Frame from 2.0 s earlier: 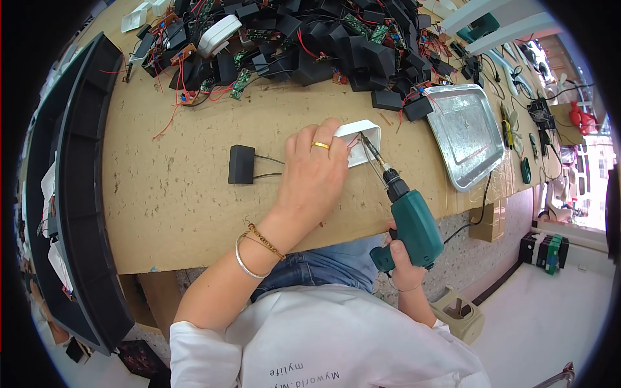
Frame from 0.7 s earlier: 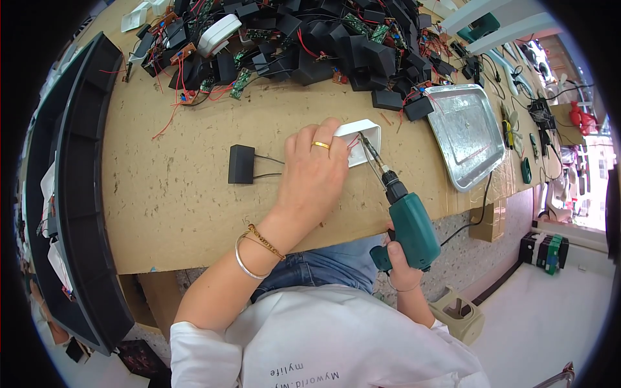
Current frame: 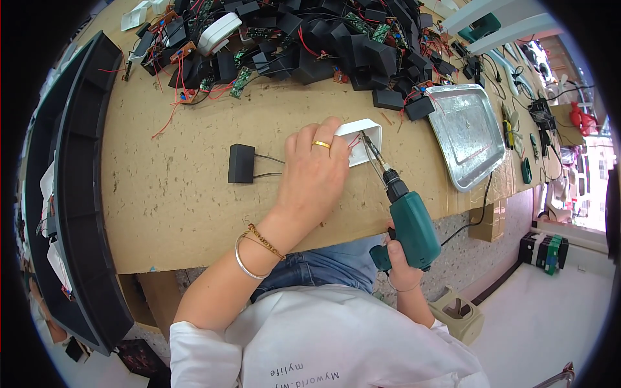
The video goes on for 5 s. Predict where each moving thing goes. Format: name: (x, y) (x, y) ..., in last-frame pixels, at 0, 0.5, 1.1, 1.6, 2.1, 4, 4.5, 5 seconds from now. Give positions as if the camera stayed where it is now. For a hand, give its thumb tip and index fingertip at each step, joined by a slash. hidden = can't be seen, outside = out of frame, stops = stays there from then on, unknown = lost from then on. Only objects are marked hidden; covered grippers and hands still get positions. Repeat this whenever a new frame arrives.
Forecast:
green soldering gun: (410, 218) (412, 223) (420, 232) (414, 228) (409, 220) (415, 217) stops
right hand: (386, 244)/(395, 220) (388, 247)/(394, 222) (399, 255)/(395, 227) (392, 252)/(395, 223) (386, 246)/(394, 218) (390, 242)/(393, 225) stops

